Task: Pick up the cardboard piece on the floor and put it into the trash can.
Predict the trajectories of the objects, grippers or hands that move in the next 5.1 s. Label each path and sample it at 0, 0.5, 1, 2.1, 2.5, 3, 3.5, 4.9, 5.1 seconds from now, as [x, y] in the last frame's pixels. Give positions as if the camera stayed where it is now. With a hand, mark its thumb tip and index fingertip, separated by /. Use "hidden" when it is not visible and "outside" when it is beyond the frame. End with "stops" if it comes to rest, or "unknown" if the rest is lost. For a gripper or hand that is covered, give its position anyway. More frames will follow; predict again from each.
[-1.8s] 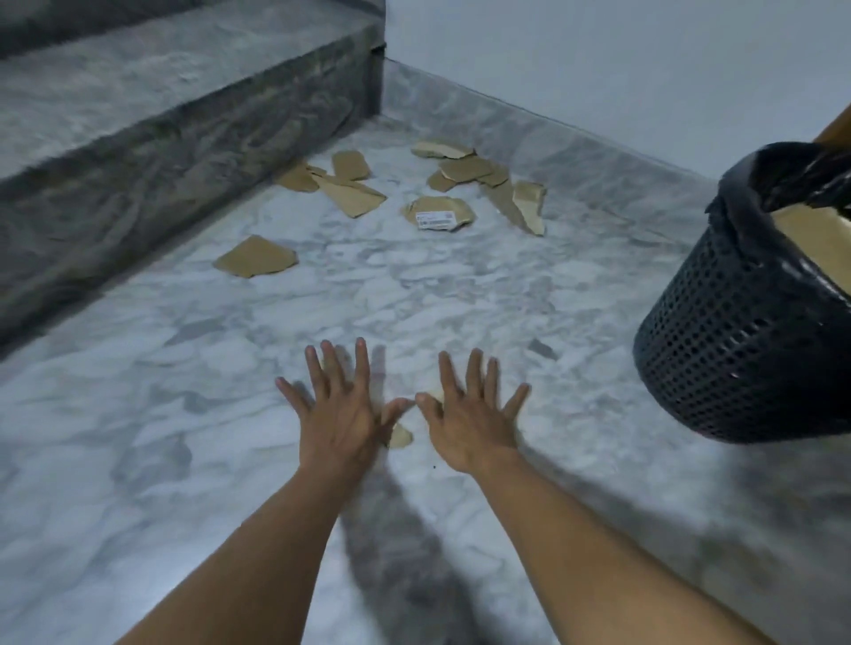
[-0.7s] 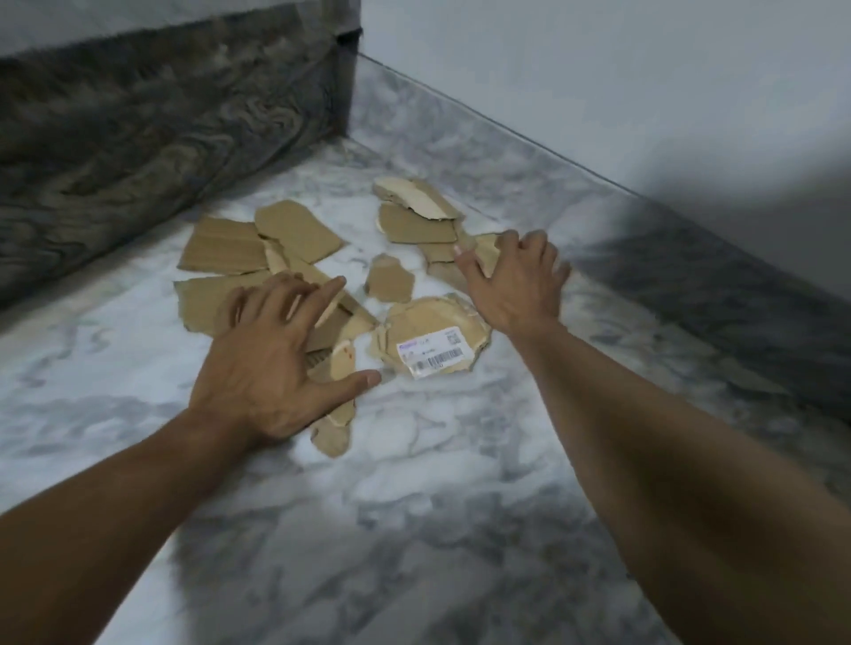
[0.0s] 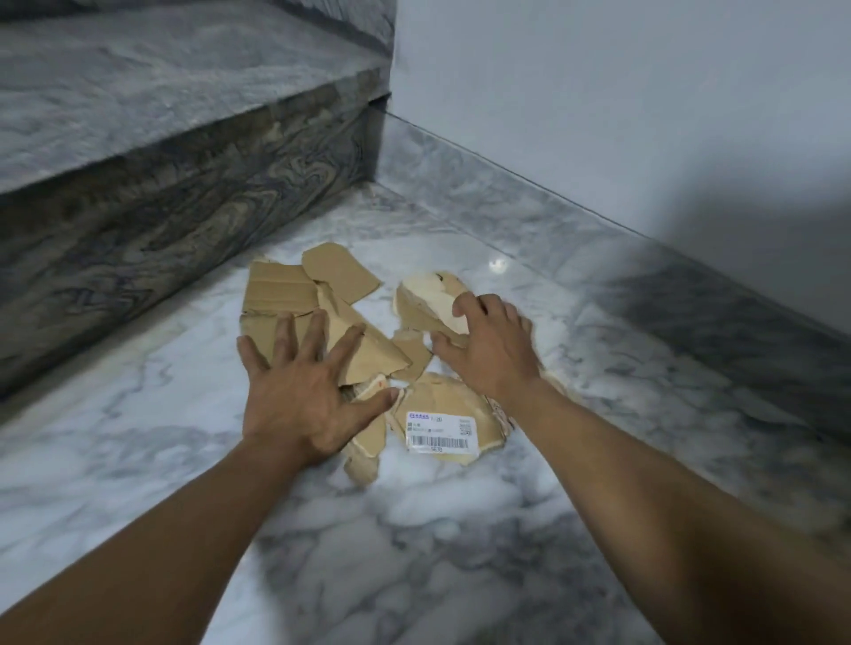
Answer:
cardboard scraps with barcode label: [445, 420] [445, 420] [445, 420] [445, 420] [445, 420] [445, 420] [386, 564] outside outside
bunch of pale and brown cardboard scraps: [445, 313] [488, 419] [578, 626] hidden hidden hidden hidden hidden hidden
squarish brown cardboard piece: [279, 289] [279, 289] [307, 423] hidden hidden hidden hidden hidden hidden
bunch of brown cardboard scraps: [286, 339] [275, 406] outside outside outside outside [190, 516] [328, 619] outside
small brown cardboard piece: [340, 271] [340, 271] [340, 271] [340, 271] [340, 271] [340, 271] [340, 271] [361, 561] [367, 617]
left hand: [392, 382]/[355, 314] [408, 417]/[382, 341] [349, 524]/[354, 468] unknown
right hand: [435, 335]/[457, 313] [464, 401]/[495, 382] [519, 519]/[566, 503] unknown

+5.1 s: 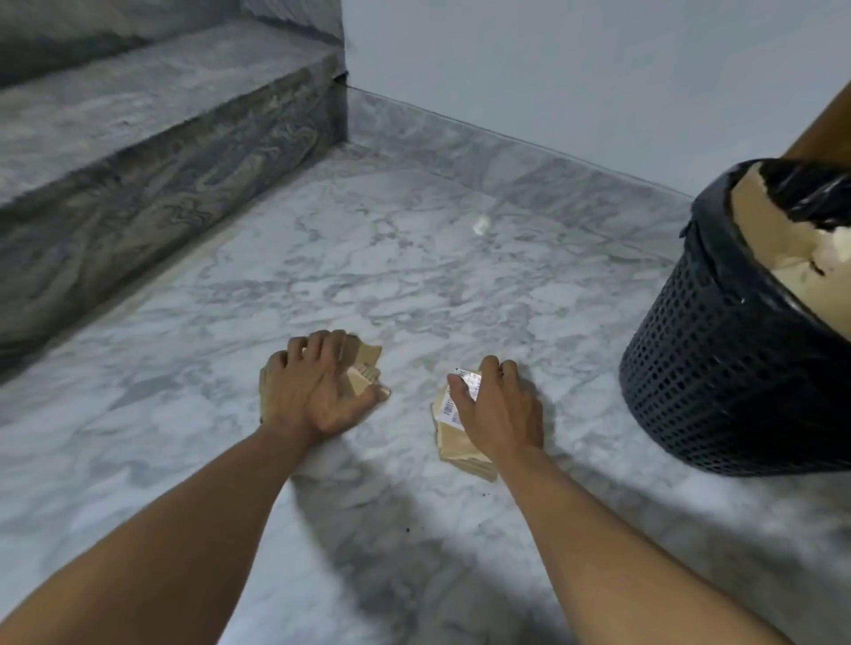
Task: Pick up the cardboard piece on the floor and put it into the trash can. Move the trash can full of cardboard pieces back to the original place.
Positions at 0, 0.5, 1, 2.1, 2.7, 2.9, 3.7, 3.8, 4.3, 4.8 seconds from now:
black mesh trash can: [747, 326] [747, 326] [747, 326] [774, 341] [780, 325] outside hidden hidden hidden hidden
cardboard scraps with barcode label: [464, 422] [453, 450] [508, 341] hidden hidden hidden hidden hidden hidden hidden
bunch of brown cardboard scraps: [332, 370] [316, 389] [374, 305] hidden hidden hidden hidden hidden hidden hidden
left hand: [382, 381]/[340, 342] [379, 384]/[332, 353] [427, 293]/[366, 284] [766, 231]/[729, 191] [731, 231]/[797, 177] outside unknown
right hand: [456, 376]/[487, 375] [426, 423]/[475, 410] [499, 283]/[547, 270] outside outside outside unknown

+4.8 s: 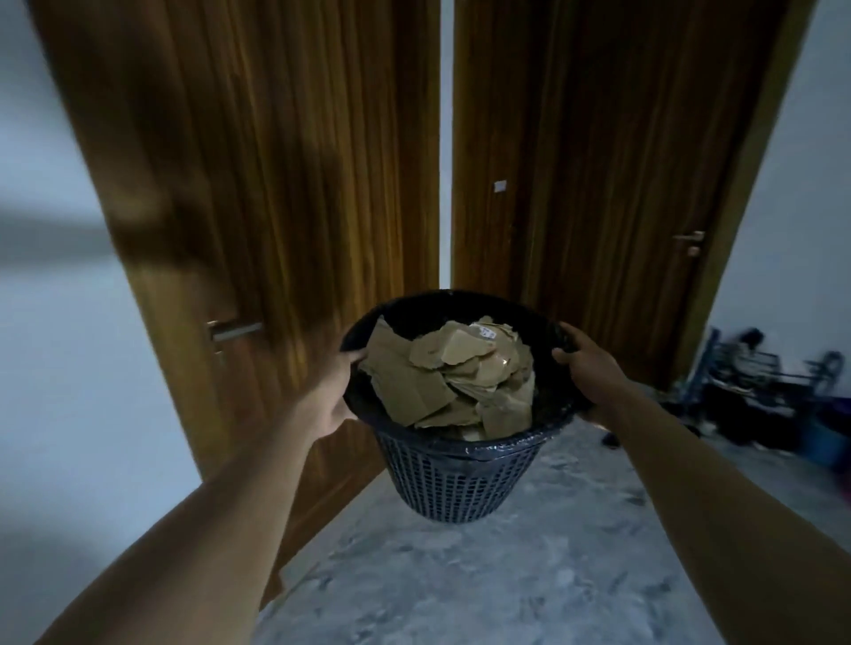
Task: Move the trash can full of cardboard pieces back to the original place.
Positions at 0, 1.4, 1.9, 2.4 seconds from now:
black mesh trash can: [459, 402] [818, 358] outside outside
left hand: [361, 348]/[383, 347] [775, 296]/[788, 285] outside outside
right hand: [553, 351]/[557, 325] outside outside outside

